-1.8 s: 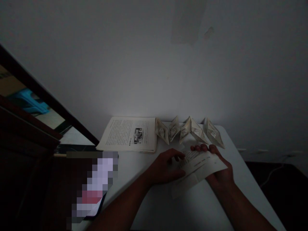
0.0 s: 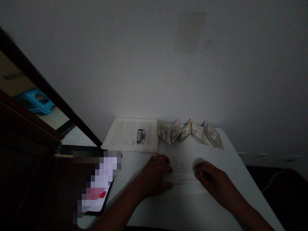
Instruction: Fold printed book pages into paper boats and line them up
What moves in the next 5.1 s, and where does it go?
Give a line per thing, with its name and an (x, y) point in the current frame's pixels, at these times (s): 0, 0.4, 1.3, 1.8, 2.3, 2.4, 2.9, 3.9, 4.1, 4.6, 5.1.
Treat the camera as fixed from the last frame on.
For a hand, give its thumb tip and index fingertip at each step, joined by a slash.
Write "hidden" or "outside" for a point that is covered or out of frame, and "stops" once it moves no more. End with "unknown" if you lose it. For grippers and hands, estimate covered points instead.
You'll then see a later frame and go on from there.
left hand: (170, 189)/(173, 173) (168, 180)/(168, 181) (159, 187)/(162, 189) (159, 185)/(164, 183) (162, 182)/(164, 179) (167, 184)/(166, 179) (173, 180)/(168, 179) (179, 178)/(174, 178) (178, 178)/(173, 175) (166, 178)/(162, 171) (151, 177)/(147, 174)
right hand: (197, 177)/(196, 175) (196, 188)/(192, 187) (207, 189)/(202, 185) (205, 185)/(201, 185) (202, 181)/(200, 184) (201, 180)/(200, 184) (197, 179)/(194, 175) (183, 179)/(183, 179) (183, 178)/(183, 177) stops

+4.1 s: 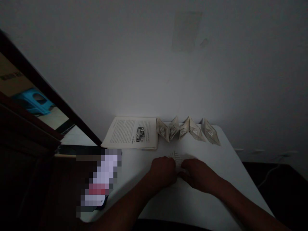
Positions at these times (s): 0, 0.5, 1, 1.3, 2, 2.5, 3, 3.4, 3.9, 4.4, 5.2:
folded printed book page: (178, 168) (175, 169) (173, 169) (174, 169) (176, 169) (178, 170) (176, 170) (175, 168) (176, 162) (178, 175) (172, 173)
left hand: (177, 173)/(172, 170) (165, 173)/(161, 167) (151, 172)/(147, 170) (163, 166)/(159, 168) (174, 174)/(168, 174) (172, 174)/(166, 174) (152, 171)/(149, 171) (160, 172)/(158, 162) (160, 166)/(159, 167) (158, 173)/(162, 177) (160, 180)/(161, 183)
right hand: (181, 173)/(182, 172) (181, 173)/(183, 171) (181, 173)/(183, 171) (181, 174)/(184, 173) (184, 174)/(188, 169) (199, 173)/(206, 179) (204, 174)/(208, 179) (194, 177)/(195, 170) (194, 168)/(197, 169) (202, 176)/(196, 177) (179, 186)/(171, 185)

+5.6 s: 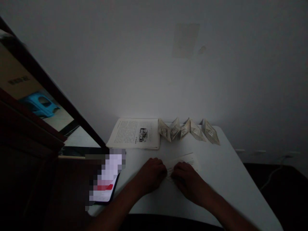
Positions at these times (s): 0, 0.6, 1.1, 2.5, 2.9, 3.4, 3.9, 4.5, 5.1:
folded printed book page: (172, 171) (172, 170) (171, 171) (171, 171) (172, 171) (185, 175) (187, 170) (172, 170) (174, 173)
left hand: (165, 175)/(165, 177) (164, 174)/(160, 169) (161, 174)/(158, 170) (161, 173)/(158, 167) (161, 169)/(162, 167) (184, 168)/(181, 161) (188, 167)/(187, 165) (181, 159)/(177, 156) (181, 157)/(180, 158)
right hand: (176, 179)/(174, 181) (178, 183)/(166, 175) (177, 182)/(166, 173) (178, 182)/(166, 172) (178, 182)/(166, 174) (205, 162)/(202, 162) (199, 155)/(199, 161) (184, 158)/(182, 155) (185, 156)/(180, 157)

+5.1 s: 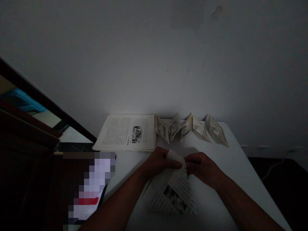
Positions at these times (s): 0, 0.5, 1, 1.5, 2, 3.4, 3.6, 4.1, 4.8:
folded printed book page: (172, 187) (172, 189) (172, 188) (173, 189) (177, 194) (185, 176) (187, 176) (186, 179) (181, 174)
left hand: (181, 167)/(179, 167) (182, 168)/(180, 168) (182, 166)/(178, 168) (180, 163)/(176, 167) (182, 165)/(178, 169) (173, 157)/(170, 163) (168, 164)/(166, 165) (167, 192)/(175, 173) (171, 190)/(170, 183)
right hand: (186, 166)/(180, 165) (184, 166)/(179, 164) (182, 163)/(182, 165) (183, 164)/(181, 165) (182, 164)/(183, 163) (190, 163)/(189, 154) (190, 159)/(190, 152) (188, 157)/(182, 148) (201, 194)/(191, 178)

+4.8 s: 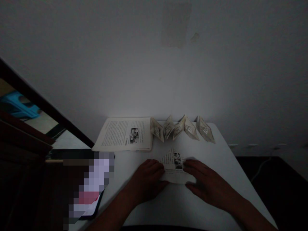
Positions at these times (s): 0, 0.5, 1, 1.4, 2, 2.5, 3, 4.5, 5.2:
folded printed book page: (175, 168) (174, 167) (174, 165) (174, 164) (173, 164) (173, 162) (172, 161) (167, 162) (171, 160)
left hand: (166, 182)/(165, 176) (166, 185)/(165, 178) (164, 179)/(163, 181) (162, 177)/(163, 178) (161, 174)/(162, 176) (165, 171)/(163, 174) (168, 169)/(165, 169) (148, 171)/(147, 165) (169, 171)/(168, 169)
right hand: (192, 184)/(184, 171) (193, 180)/(186, 175) (189, 182)/(184, 172) (192, 178)/(186, 175) (188, 177)/(185, 173) (183, 171)/(182, 173) (177, 167)/(178, 167) (174, 169)/(179, 165) (175, 169)/(176, 162)

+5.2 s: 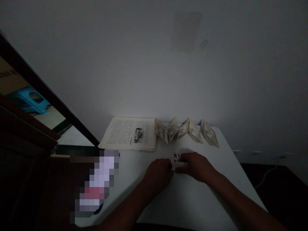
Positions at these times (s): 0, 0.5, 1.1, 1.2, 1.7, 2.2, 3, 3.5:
folded printed book page: (175, 161) (176, 162) (177, 162) (177, 162) (177, 162) (177, 162) (179, 164) (181, 168)
left hand: (173, 172)/(171, 170) (172, 172)/(171, 170) (173, 172)/(171, 169) (173, 172)/(171, 169) (174, 172)/(171, 169) (173, 173)/(171, 170) (175, 176)/(174, 169) (180, 182)/(176, 172)
right hand: (179, 170)/(180, 164) (187, 171)/(186, 163) (188, 171)/(185, 163) (188, 170)/(185, 163) (191, 171)/(192, 166) (202, 172)/(199, 165) (193, 172)/(189, 163) (189, 171)/(189, 163)

